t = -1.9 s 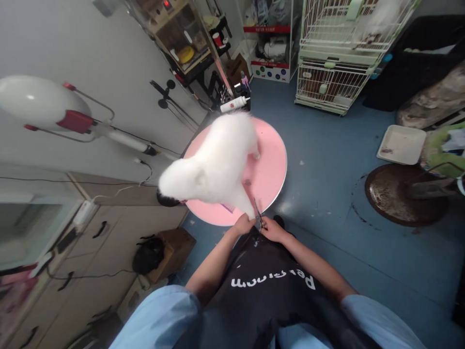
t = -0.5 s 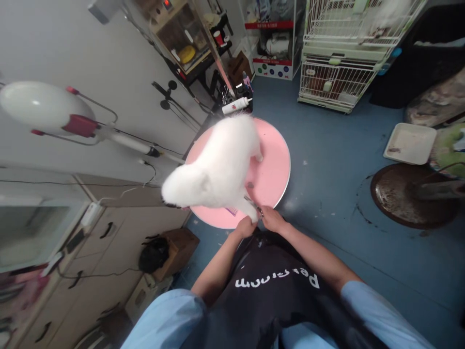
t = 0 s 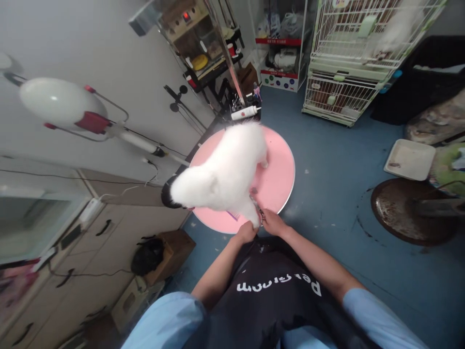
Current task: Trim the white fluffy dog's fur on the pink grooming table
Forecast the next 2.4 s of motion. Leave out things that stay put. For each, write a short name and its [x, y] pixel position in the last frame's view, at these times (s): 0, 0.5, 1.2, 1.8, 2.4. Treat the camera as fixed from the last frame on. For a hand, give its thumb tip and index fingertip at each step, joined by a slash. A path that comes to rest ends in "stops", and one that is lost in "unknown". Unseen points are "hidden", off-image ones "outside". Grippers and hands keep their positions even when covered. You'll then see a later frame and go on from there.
silver grooming scissors: [259, 209] [260, 224] [263, 244] [245, 271] outside
white fluffy dog: [231, 169] [233, 171] [217, 163] stops
left hand: [258, 228]/[259, 221] [258, 227]/[260, 235] [222, 248]/[222, 248] [239, 274]/[233, 278] outside

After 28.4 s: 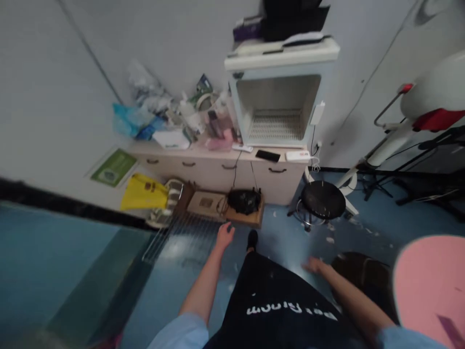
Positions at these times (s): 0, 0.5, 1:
white remote control: [242, 148] [242, 148] [267, 227]

